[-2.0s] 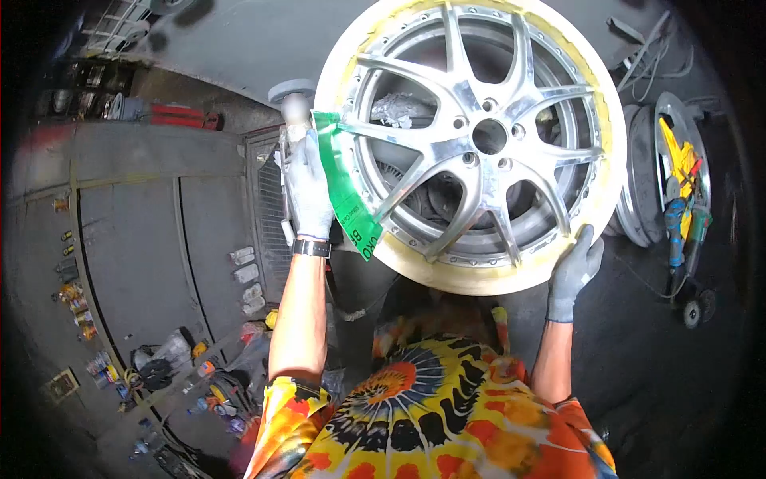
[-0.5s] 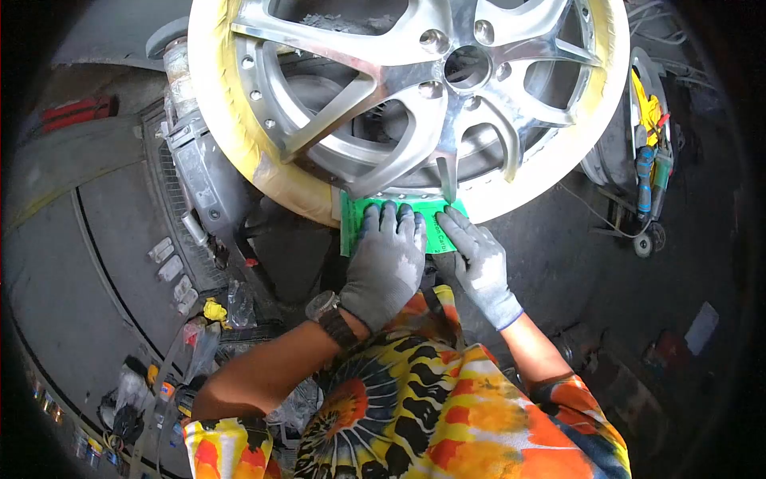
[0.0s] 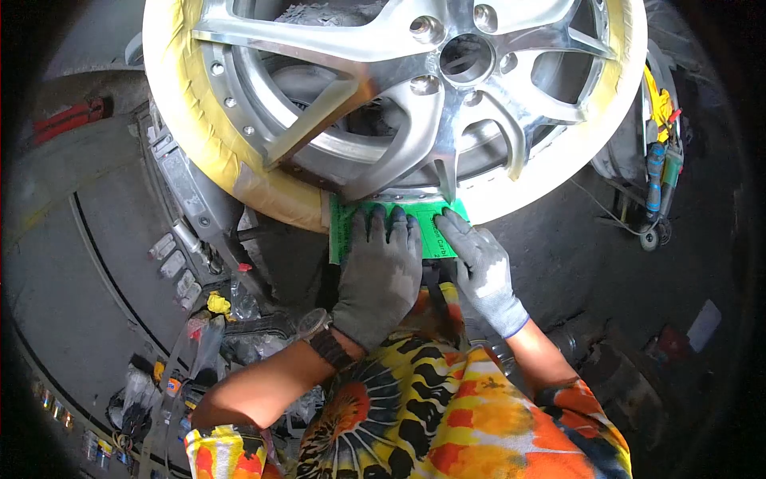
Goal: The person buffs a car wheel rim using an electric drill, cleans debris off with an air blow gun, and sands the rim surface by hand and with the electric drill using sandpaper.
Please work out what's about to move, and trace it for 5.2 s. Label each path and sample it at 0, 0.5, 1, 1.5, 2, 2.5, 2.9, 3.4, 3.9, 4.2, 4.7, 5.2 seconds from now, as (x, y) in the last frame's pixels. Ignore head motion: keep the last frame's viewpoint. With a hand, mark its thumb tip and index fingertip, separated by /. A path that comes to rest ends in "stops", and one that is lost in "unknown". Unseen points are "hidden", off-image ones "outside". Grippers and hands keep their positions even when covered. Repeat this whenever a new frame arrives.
left hand: (409, 251)/(407, 220) (416, 254)/(414, 224) (402, 250)/(400, 223) (405, 244)/(401, 220) (407, 234)/(401, 216) (392, 238)/(386, 218) (392, 231)/(383, 216) (390, 241)/(387, 218) (388, 244)/(389, 209) (383, 242)/(391, 207) (384, 238)/(391, 205) (395, 231)/(392, 205)
right hand: (463, 249)/(444, 218) (471, 252)/(448, 220) (455, 250)/(435, 217) (452, 250)/(432, 215) (452, 255)/(445, 217) (425, 239)/(412, 208) (421, 240)/(410, 209) (417, 240)/(405, 208) (412, 238)/(408, 212) (413, 236)/(409, 211) (413, 235)/(411, 219) (415, 237)/(411, 208)

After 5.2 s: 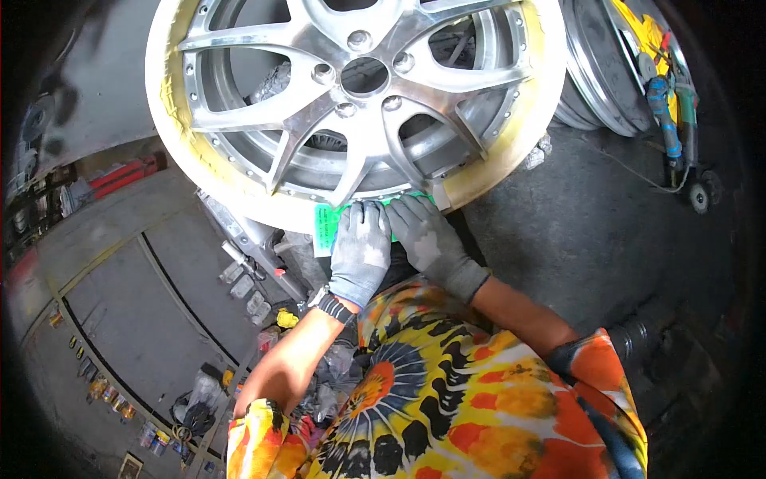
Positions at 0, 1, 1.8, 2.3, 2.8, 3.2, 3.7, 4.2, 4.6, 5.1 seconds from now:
green sandpaper sheet: (375, 223) (374, 223) (377, 223) (375, 221) (368, 225) (367, 225) (368, 227) (369, 223) (385, 221) (383, 239)
left hand: (381, 226)/(375, 206) (409, 236)/(400, 199) (385, 247)/(372, 196) (386, 227)/(373, 211) (377, 237)/(370, 207) (376, 229)/(374, 217) (381, 225)/(378, 221) (409, 230)/(403, 205) (437, 244)/(422, 192) (420, 235)/(394, 194)
right hand: (400, 229)/(391, 205) (430, 243)/(428, 224) (506, 251)/(506, 223) (470, 248)/(468, 227) (433, 227)/(416, 211) (437, 228)/(420, 210) (432, 235)/(418, 212) (425, 236)/(415, 209) (475, 293)/(485, 264) (544, 199)/(552, 160)

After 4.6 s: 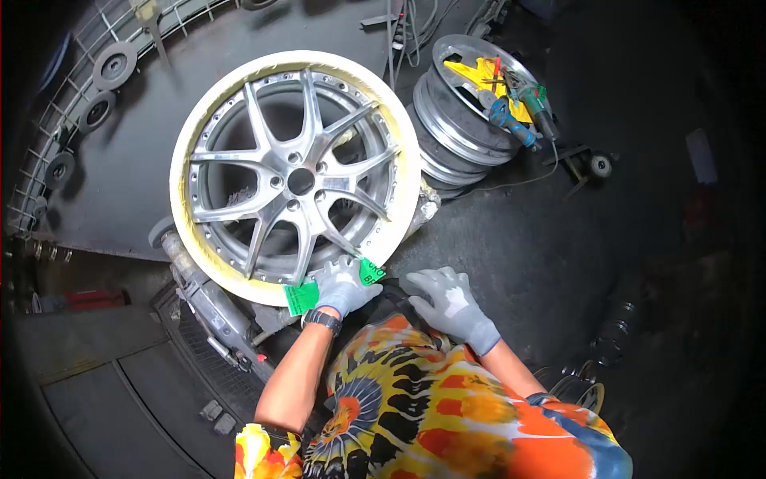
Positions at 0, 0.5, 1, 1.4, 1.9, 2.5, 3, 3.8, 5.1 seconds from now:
green sandpaper sheet: (335, 286) (335, 285) (188, 208) (188, 208) (188, 208) (188, 208) (188, 208) (204, 259) (201, 217)
blue cordless drill: (506, 120) (506, 120) (506, 120) (506, 120) (506, 120) (506, 115) (501, 118) (315, 165) (229, 185)
left hand: (378, 288)/(356, 259) (358, 267)/(334, 249) (255, 302)/(264, 294) (212, 274)/(222, 276) (150, 160)/(171, 155) (210, 345)/(215, 336) (214, 371)/(217, 359) (215, 269)/(183, 267) (216, 263)/(198, 263)
right hand: (415, 298)/(411, 275) (419, 205)/(414, 183) (386, 94)/(388, 101) (411, 124)/(415, 131) (398, 253)/(384, 262) (521, 128)/(530, 110) (505, 121)/(498, 98) (313, 173)/(300, 171) (216, 203)/(218, 202)

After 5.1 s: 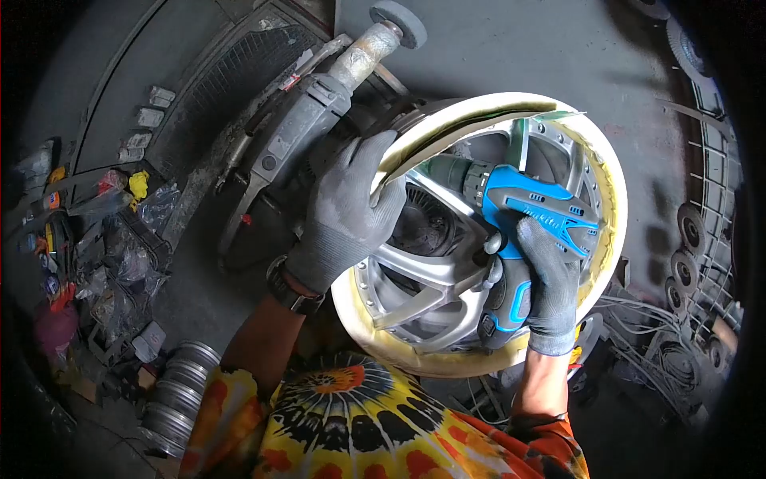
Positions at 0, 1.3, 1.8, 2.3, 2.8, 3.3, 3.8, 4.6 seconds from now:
green sandpaper sheet: (467, 129) (466, 127) (464, 128) (461, 126) (474, 124) (496, 119) stops
blue cordless drill: (527, 211) (520, 220) (528, 220) (538, 225) (546, 226) (539, 219) (521, 220) (538, 221)
left hand: (396, 171)/(391, 131) (398, 173)/(391, 132) (398, 173)/(391, 134) (399, 168)/(393, 134) (423, 173)/(418, 110) (479, 133)/(503, 110) (483, 128)/(495, 107) (482, 128)/(497, 111)
right hand: (520, 221)/(510, 201) (509, 231)/(502, 211) (524, 229)/(515, 210) (515, 236)/(514, 215) (533, 229)/(531, 203) (508, 207)/(540, 194) (480, 207)/(520, 203) (502, 205)/(533, 198)

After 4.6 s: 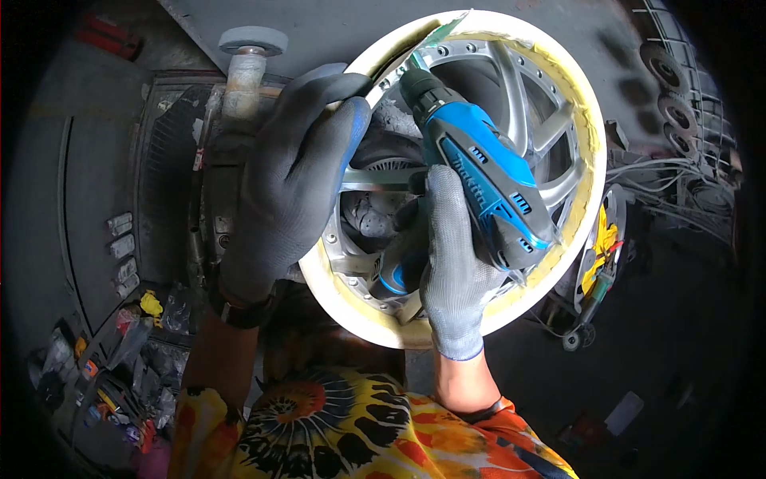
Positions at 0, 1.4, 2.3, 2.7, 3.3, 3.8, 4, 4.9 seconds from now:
silver alloy wheel rim with masking tape: (450, 181) (452, 183) (452, 184) (452, 186) (449, 186) (437, 180) stops
blue cordless drill: (479, 171) (472, 176) (465, 180) (476, 174) (475, 171) (467, 181) stops
right hand: (427, 178)/(462, 145) (411, 186)/(452, 154) (407, 192)/(448, 156) (418, 180)/(456, 146) (416, 180)/(470, 143) (412, 195)/(475, 156) (410, 189)/(475, 151) (408, 190)/(466, 154)

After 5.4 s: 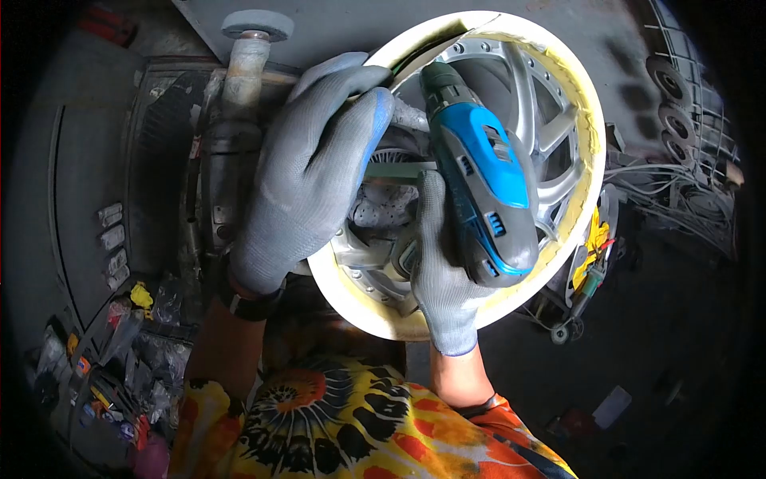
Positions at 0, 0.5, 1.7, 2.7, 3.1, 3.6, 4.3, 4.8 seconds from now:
silver alloy wheel rim with masking tape: (455, 176) (454, 177) (453, 176) (464, 182) (469, 181) (473, 186) (467, 190) (470, 195)
green sandpaper sheet: (409, 66) (408, 66) (409, 65) (408, 69) (406, 72) (400, 74) (394, 77) (393, 81)
blue cordless drill: (478, 177) (478, 173) (493, 187) (502, 175) (500, 181) (493, 189) (494, 185) (491, 193)
left hand: (380, 105)/(383, 77) (380, 106)/(381, 77) (380, 105)/(382, 75) (378, 111)/(384, 80) (374, 108)/(383, 76) (369, 114)/(379, 87) (344, 123)/(381, 84) (338, 134)/(378, 81)
right hand: (416, 189)/(474, 150) (426, 178)/(485, 143) (437, 192)/(493, 160) (460, 180)/(494, 147) (457, 185)/(482, 153) (443, 207)/(461, 175) (462, 199)/(460, 166) (464, 200)/(456, 172)

